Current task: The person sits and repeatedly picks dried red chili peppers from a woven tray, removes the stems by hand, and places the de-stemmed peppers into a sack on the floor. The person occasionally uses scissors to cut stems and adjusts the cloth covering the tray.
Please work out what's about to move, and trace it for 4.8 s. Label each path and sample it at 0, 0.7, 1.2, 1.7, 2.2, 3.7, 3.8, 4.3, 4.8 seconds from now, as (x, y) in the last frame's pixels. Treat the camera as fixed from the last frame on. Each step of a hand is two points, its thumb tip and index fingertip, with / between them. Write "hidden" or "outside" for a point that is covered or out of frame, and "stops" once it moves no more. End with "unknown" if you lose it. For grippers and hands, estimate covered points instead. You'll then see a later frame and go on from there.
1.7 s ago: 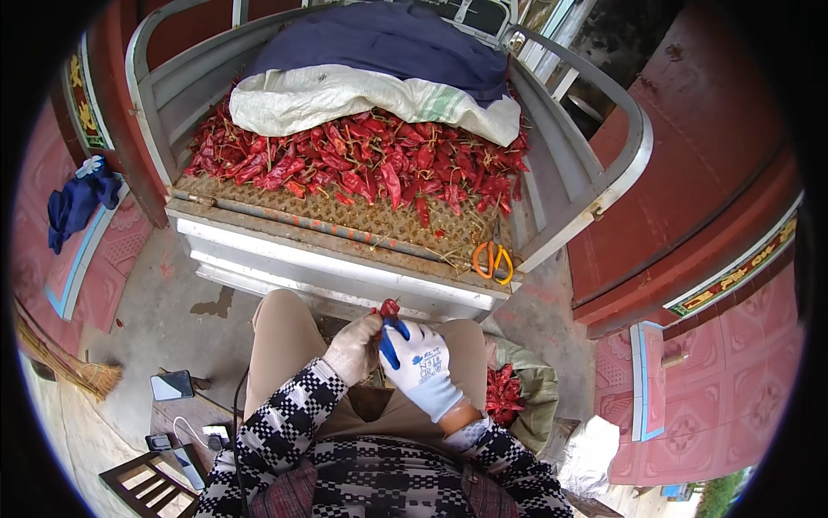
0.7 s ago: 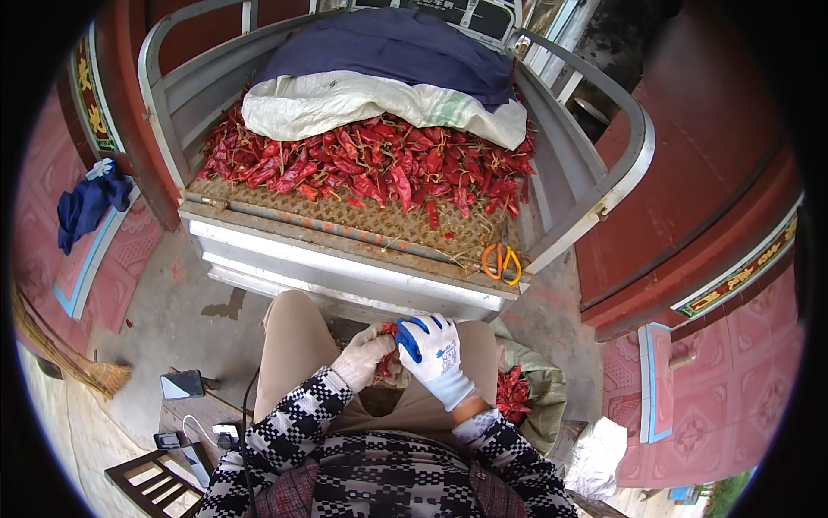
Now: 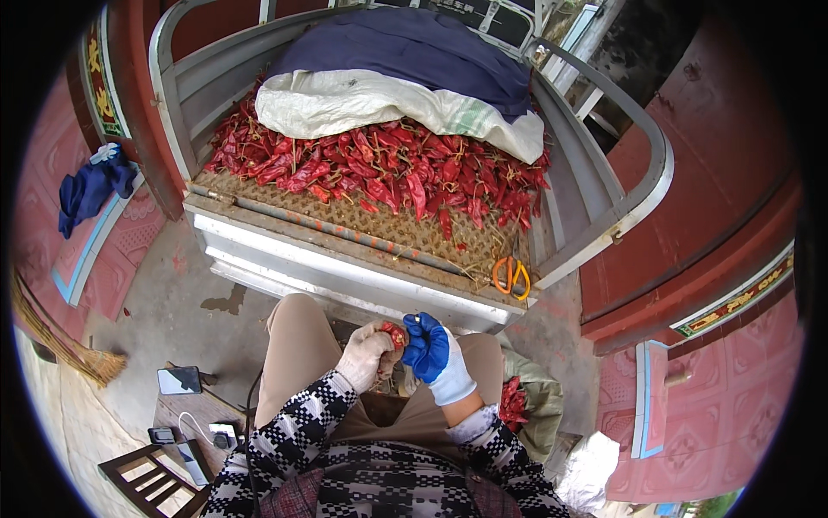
bunch of dried red chili peppers: (393, 335) (388, 327) (389, 340) (397, 341) (389, 336) (387, 318) (386, 317) (375, 319) (377, 320)
left hand: (394, 341)/(397, 341) (389, 337)/(394, 337) (390, 349)/(395, 349) (396, 346)/(401, 347) (392, 342)/(398, 339) (391, 320)/(400, 317) (390, 321)/(400, 317) (390, 330)/(397, 325) (386, 332)/(385, 328)
right hand: (420, 317)/(410, 323) (402, 345)/(403, 322) (400, 355)/(404, 342) (415, 343)/(414, 333) (409, 344)/(409, 322) (392, 346)/(403, 338) (389, 351)/(399, 341) (395, 325)/(392, 307) (398, 311)/(390, 308)

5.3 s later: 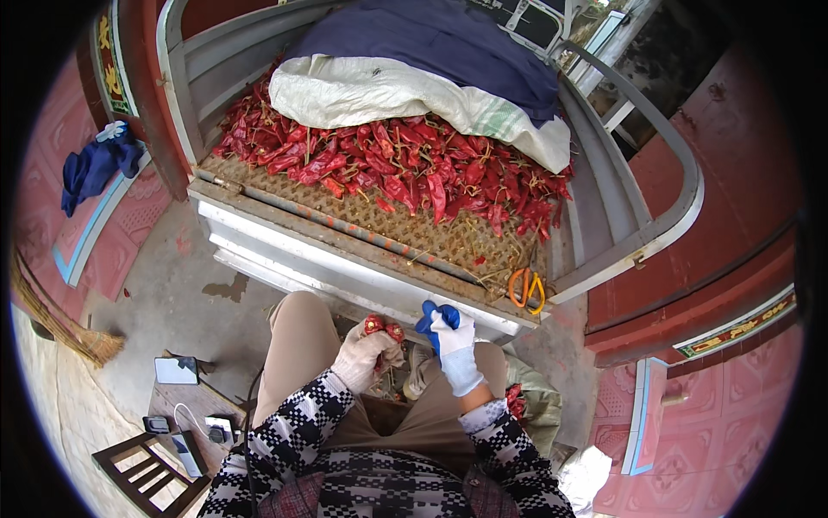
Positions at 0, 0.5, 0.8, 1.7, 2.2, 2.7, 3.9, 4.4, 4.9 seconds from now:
bunch of dried red chili peppers: (383, 329) (387, 332) (390, 334) (378, 331) (378, 331) (368, 323) (359, 319) (366, 322) (368, 328)
orange and yellow handled scissors: (527, 285) (527, 285) (519, 281) (449, 406) (449, 410) (432, 398) (422, 386) (430, 371) (445, 366)
left hand: (392, 340)/(395, 331) (395, 342)/(390, 348) (399, 344)/(407, 342) (389, 343)/(396, 330) (385, 344)/(393, 334) (378, 337)/(379, 337) (372, 327)/(373, 325) (379, 334)/(373, 336) (379, 337)/(380, 336)
right hand: (419, 317)/(414, 317) (490, 301)/(506, 287) (514, 296)/(533, 286) (461, 433)/(429, 431) (478, 404)/(429, 436) (453, 399)/(417, 423) (431, 393)/(414, 404) (427, 401)/(445, 363) (451, 379)/(464, 359)

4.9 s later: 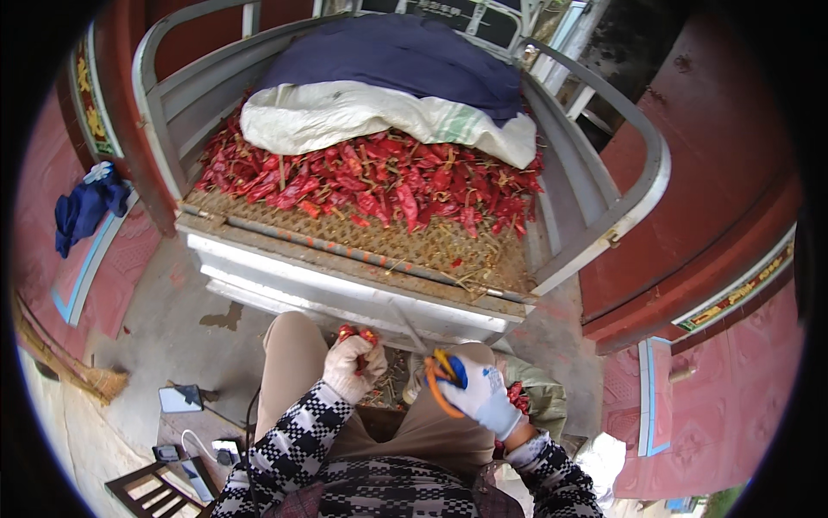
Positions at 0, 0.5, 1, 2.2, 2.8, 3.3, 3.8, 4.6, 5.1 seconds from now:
bunch of dried red chili peppers: (356, 337) (363, 335) (355, 329) (368, 325) (367, 334) (366, 328) (359, 323) (496, 386) hidden
orange and yellow handled scissors: (435, 366) (511, 285) stops
left hand: (367, 344)/(368, 344) (372, 346)/(373, 342) (368, 346)/(369, 341) (383, 336)/(386, 324) (386, 351)/(387, 345) (381, 343)/(383, 336) (377, 334)/(377, 325) (422, 396)/(430, 345) (383, 349)/(388, 315)
right hand: (441, 379)/(453, 359) (507, 280)/(520, 290) (467, 233)/(487, 221) (394, 330)/(398, 315) (384, 326)/(387, 323) (401, 289)/(395, 303) (396, 317)/(407, 306) (509, 378)/(519, 360) (507, 318)/(516, 304)

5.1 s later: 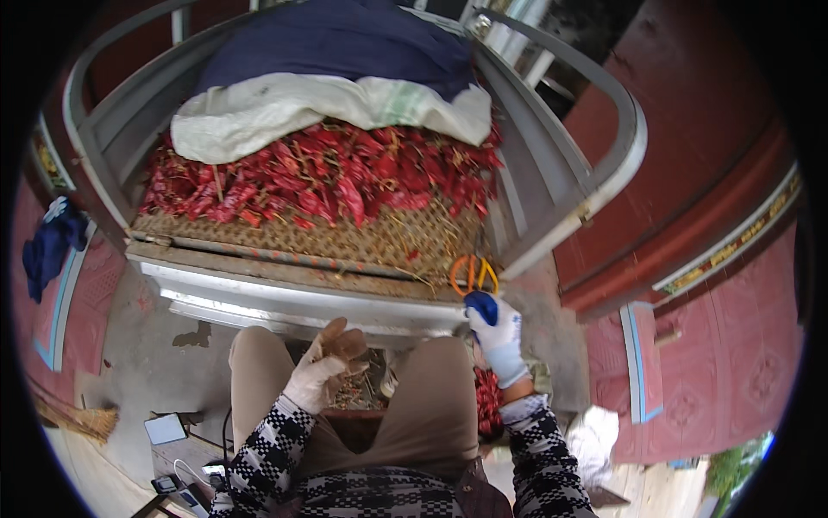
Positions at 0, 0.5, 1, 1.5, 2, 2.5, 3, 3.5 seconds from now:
single dried red chili pepper: hidden (367, 203) (360, 301) (328, 333) (334, 344) (343, 347) (328, 339) (319, 338)
left hand: (340, 363)/(342, 324) (328, 349)/(327, 318) (329, 334)/(333, 309) (335, 345)/(334, 332) (337, 354)/(337, 336) (342, 357)/(340, 348) (336, 351)/(341, 341) (335, 351)/(334, 340)
right hand: (473, 310)/(482, 293) (357, 204)/(371, 195) (361, 306)/(359, 296) (351, 347)/(366, 340) (340, 353)/(350, 341) (357, 328)/(353, 340) (365, 311)/(376, 312) (374, 238)/(364, 213)

